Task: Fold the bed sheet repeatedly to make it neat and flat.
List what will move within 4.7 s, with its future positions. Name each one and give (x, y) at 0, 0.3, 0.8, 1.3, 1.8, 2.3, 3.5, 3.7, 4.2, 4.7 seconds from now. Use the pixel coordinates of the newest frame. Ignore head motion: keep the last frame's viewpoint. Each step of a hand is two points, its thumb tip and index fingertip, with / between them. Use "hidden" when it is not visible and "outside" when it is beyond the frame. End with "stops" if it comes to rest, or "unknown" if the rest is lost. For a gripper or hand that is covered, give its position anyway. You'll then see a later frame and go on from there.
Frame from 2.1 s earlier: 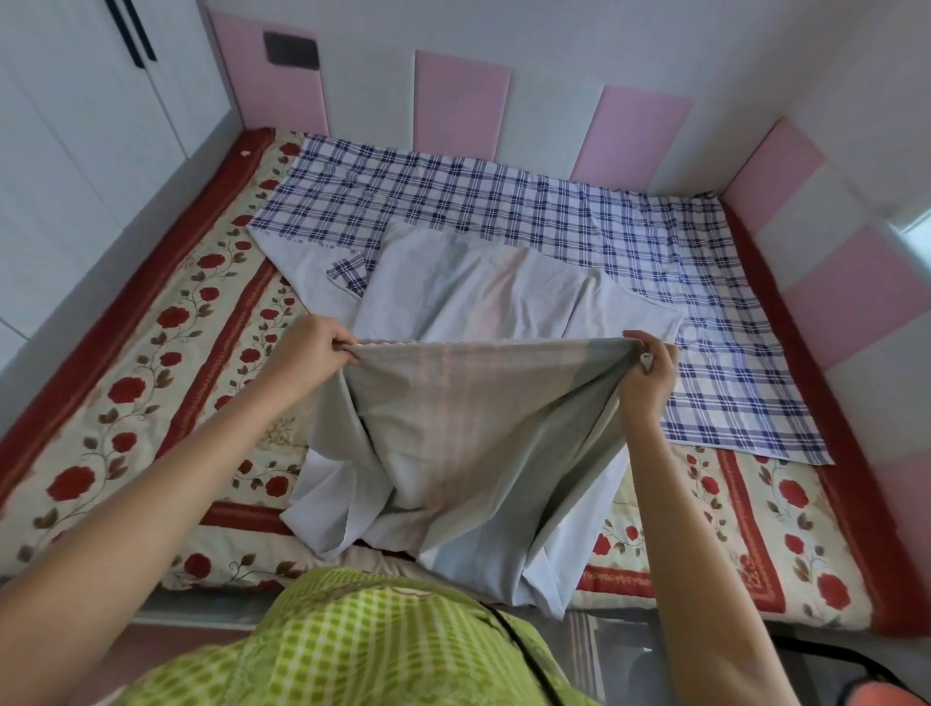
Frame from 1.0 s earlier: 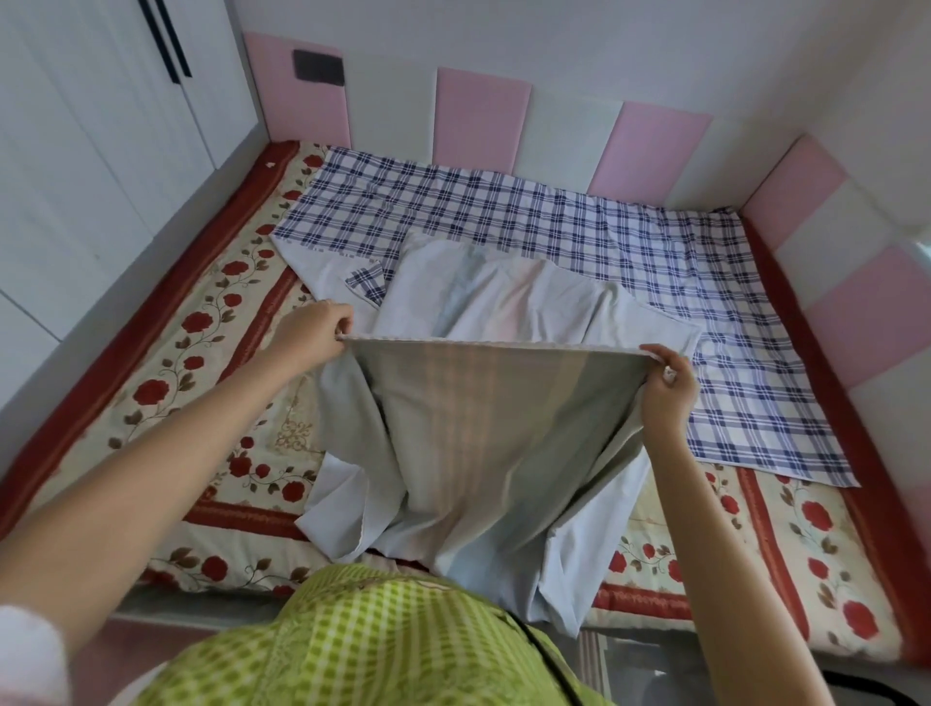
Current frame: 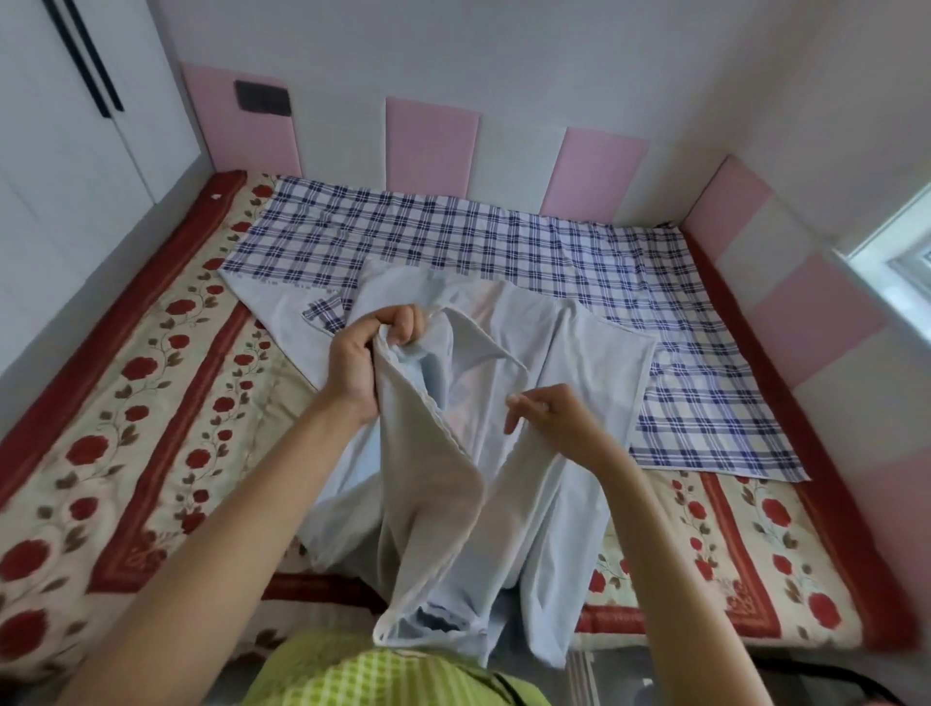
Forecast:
pale grey striped bed sheet: (473, 444) (487, 434) (497, 435) (495, 442) (490, 444) (492, 443) (492, 444) (493, 444) (491, 441) (481, 440)
left hand: (409, 332)/(392, 344) (467, 364)/(408, 357) (460, 416)/(418, 386) (438, 387)/(389, 385) (454, 424)/(406, 414) (530, 463)/(508, 415) (494, 430)/(514, 421) (489, 431)/(510, 427) (525, 457)/(517, 424) (481, 470)/(473, 369)
right hand: (500, 393)/(506, 432) (487, 411)/(503, 442) (482, 459)/(448, 426) (451, 489)/(429, 481) (486, 436)/(481, 439) (483, 453)/(475, 442) (500, 406)/(510, 412) (501, 408)/(510, 413) (491, 394)/(492, 393) (513, 451)/(502, 417)

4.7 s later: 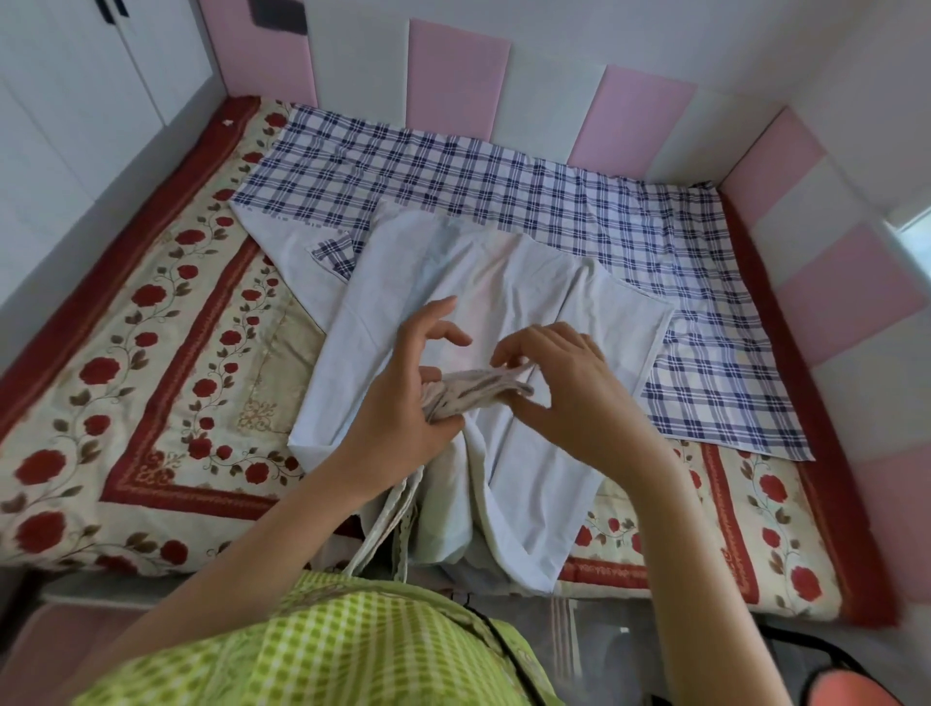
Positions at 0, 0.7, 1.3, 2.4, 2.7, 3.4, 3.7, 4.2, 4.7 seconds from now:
pale grey striped bed sheet: (465, 381) (453, 399) (428, 386) (556, 118) outside (615, 163) (584, 196) (532, 285) (536, 292)
left hand: (464, 412)/(461, 304) (465, 417)/(421, 339) (433, 393)/(417, 320) outside unknown
right hand: (500, 396)/(491, 360) (455, 406)/(418, 365) (458, 354)/(439, 340) outside outside outside (924, 31)/outside (683, 270)/(661, 234) (697, 247)/(703, 258)

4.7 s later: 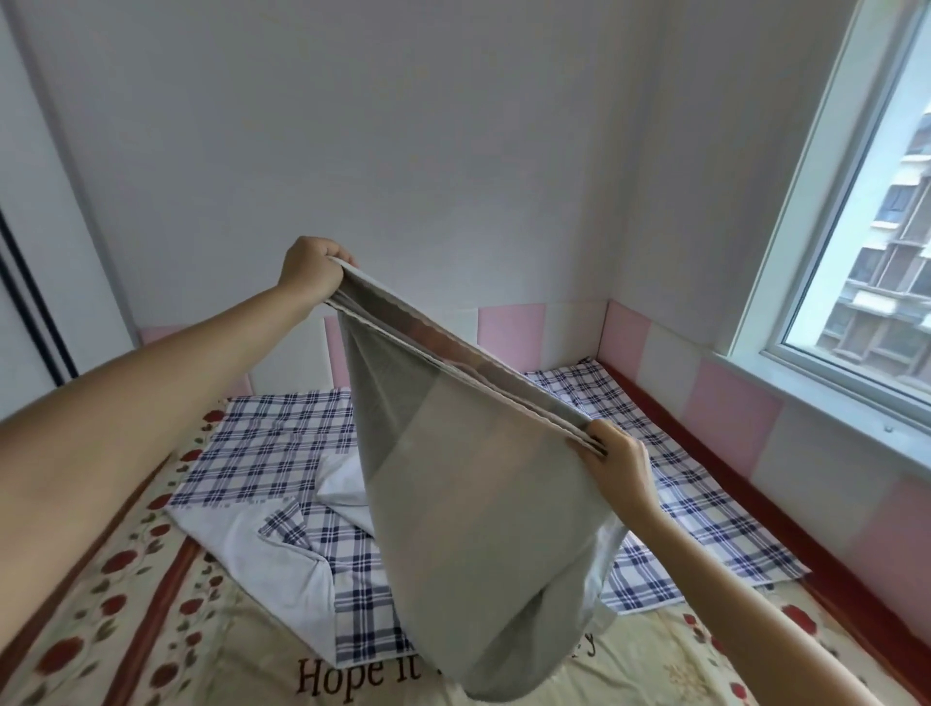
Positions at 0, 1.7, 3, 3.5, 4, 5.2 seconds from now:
pale grey striped bed sheet: (473, 517) (450, 596) (439, 540) (426, 650) (438, 661) (435, 673)
left hand: (320, 269)/(351, 266) (341, 692)/outside (288, 627)/(307, 626) outside outside outside
right hand: (575, 441)/(582, 447) outside (528, 680)/(514, 666) outside outside outside

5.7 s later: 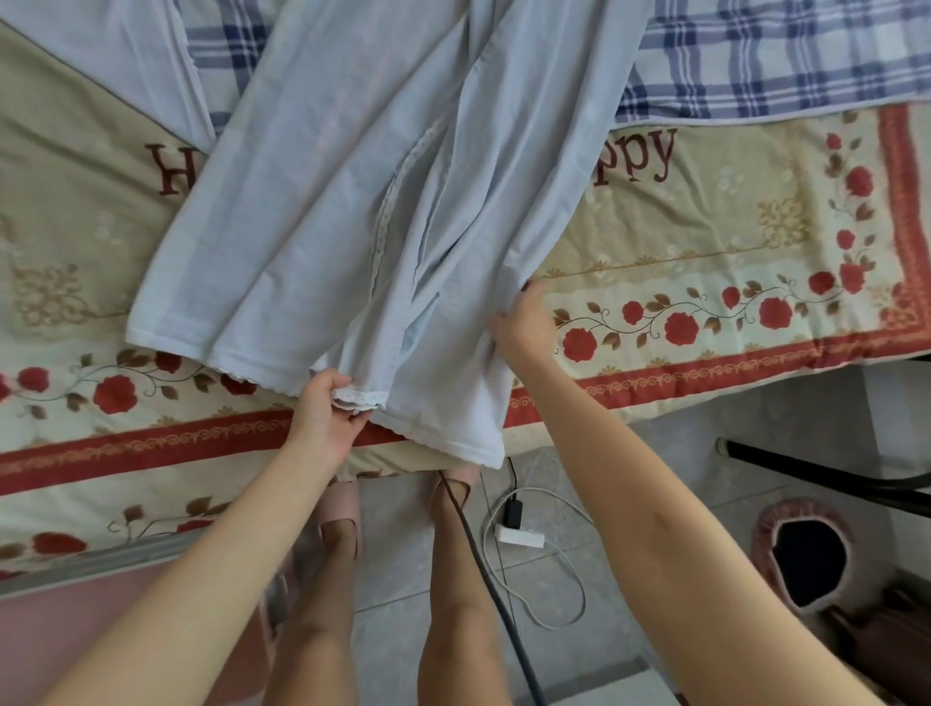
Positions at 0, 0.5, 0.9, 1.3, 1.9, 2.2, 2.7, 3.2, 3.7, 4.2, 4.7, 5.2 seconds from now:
pale grey striped bed sheet: (400, 197) (400, 213) (401, 219) (395, 231) (392, 241) (391, 232) (402, 213) (397, 209) (392, 230) (376, 237) (380, 244) (377, 246)
left hand: (351, 382)/(359, 372) (393, 398)/(396, 394) (438, 417)/(428, 415) (414, 434)/(409, 434) (419, 424)/(420, 388) (303, 404)/(314, 355) (171, 305)/(196, 307) (178, 309)/(179, 276) (415, 450)/(441, 421) (456, 424)/(471, 419) (458, 490)/(482, 476) (468, 481)/(479, 479)
right hand: (503, 312)/(526, 294) (517, 348)/(556, 344) (524, 369)/(536, 360) (487, 378)/(487, 360) (524, 402)/(518, 388) (525, 415)/(524, 397) (503, 419)/(514, 406) (453, 414)/(473, 428) (503, 306)/(505, 308) (520, 342)/(531, 344) (516, 398)/(541, 400) (515, 384)/(532, 397)

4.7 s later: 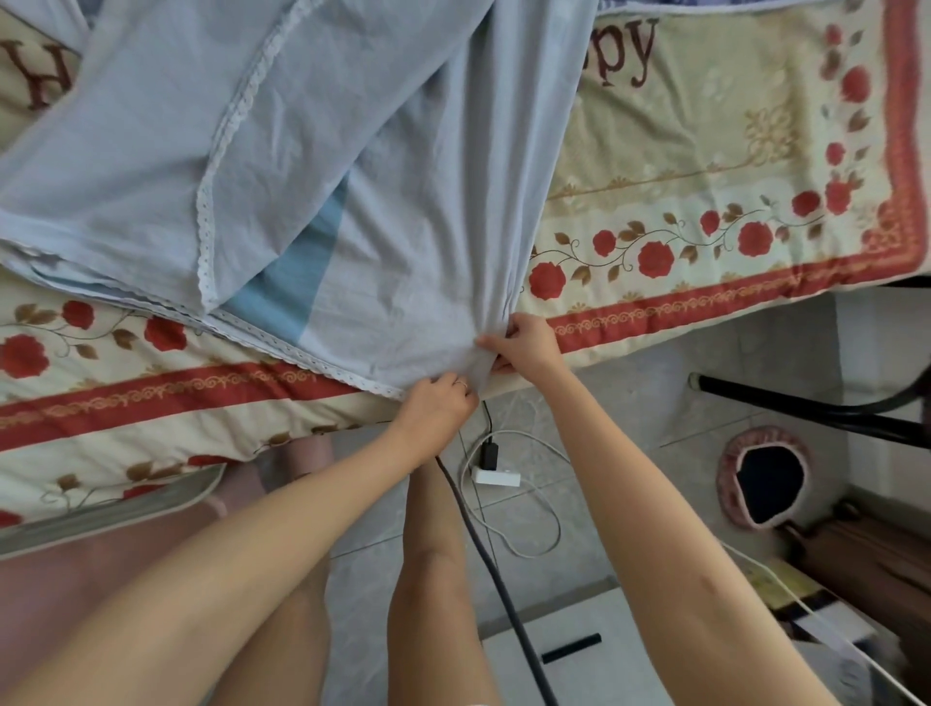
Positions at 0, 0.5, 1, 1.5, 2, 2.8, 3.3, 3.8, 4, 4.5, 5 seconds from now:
pale grey striped bed sheet: (313, 167) (309, 171) (314, 181) (324, 150) (328, 116) (317, 33) (324, 48) (352, 118) (348, 118) (348, 91) (327, 51)
left hand: (422, 440)/(446, 423) (432, 430)/(444, 427) (422, 449)/(445, 434) (431, 402)/(450, 398) (341, 342)/(329, 320) (257, 297)/(233, 241) (303, 371)/(325, 352) (394, 373)/(421, 358) (406, 375)/(411, 363) (76, 266)/(26, 236) (74, 207)/(50, 205)
right hand: (479, 342)/(505, 341) (478, 326)/(496, 339) (534, 225)/(548, 237) (524, 282)/(515, 250) (436, 207)/(466, 135) (268, 168)/(214, 154) (497, 322)/(468, 308) (528, 312)/(516, 310) (544, 322)/(527, 302) (449, 304)/(487, 315) (402, 299)/(400, 297)

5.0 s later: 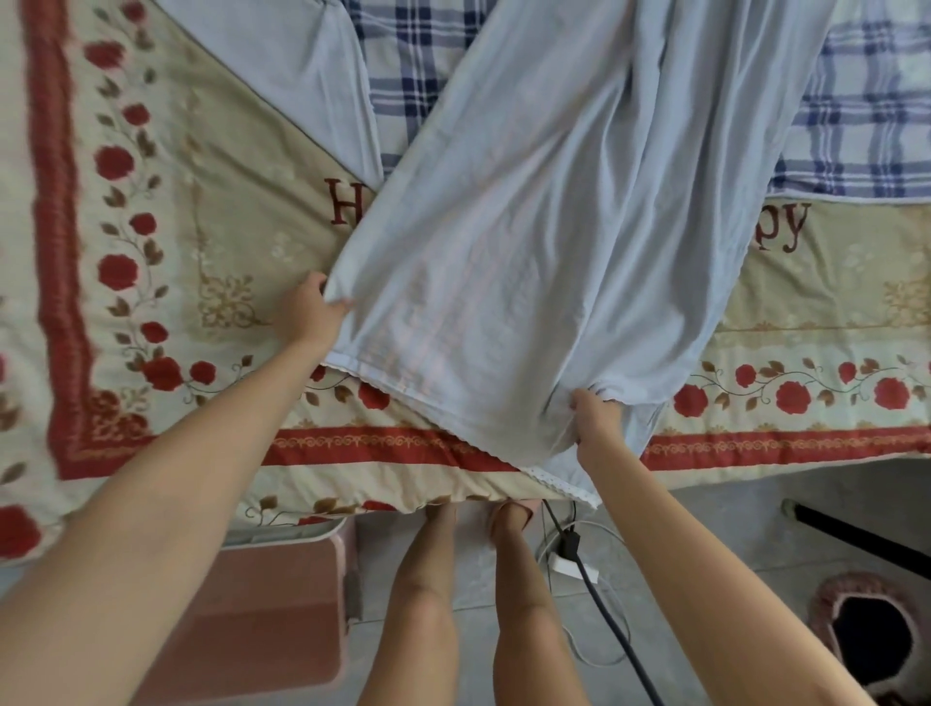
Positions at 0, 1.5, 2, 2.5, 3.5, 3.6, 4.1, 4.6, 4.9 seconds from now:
pale grey striped bed sheet: (567, 218) (558, 235) (580, 212) (595, 195) (592, 185) (596, 179) (602, 189) (591, 213) (588, 231)
left hand: (348, 296)/(328, 290) (579, 450)/(589, 452) (529, 267)/(516, 224) (696, 236)/(653, 220) (665, 247)/(626, 216) (663, 247)/(623, 216) (640, 267)/(619, 227) (633, 254)/(622, 232) (616, 355)/(581, 312)
right hand: (577, 402)/(582, 403) (643, 311)/(653, 264) (703, 352)/(706, 356) (646, 261)/(636, 256) (748, 202)/(768, 206) (761, 191)/(778, 195) (714, 195)/(717, 155) (703, 305)/(710, 267) (705, 359)/(699, 340)

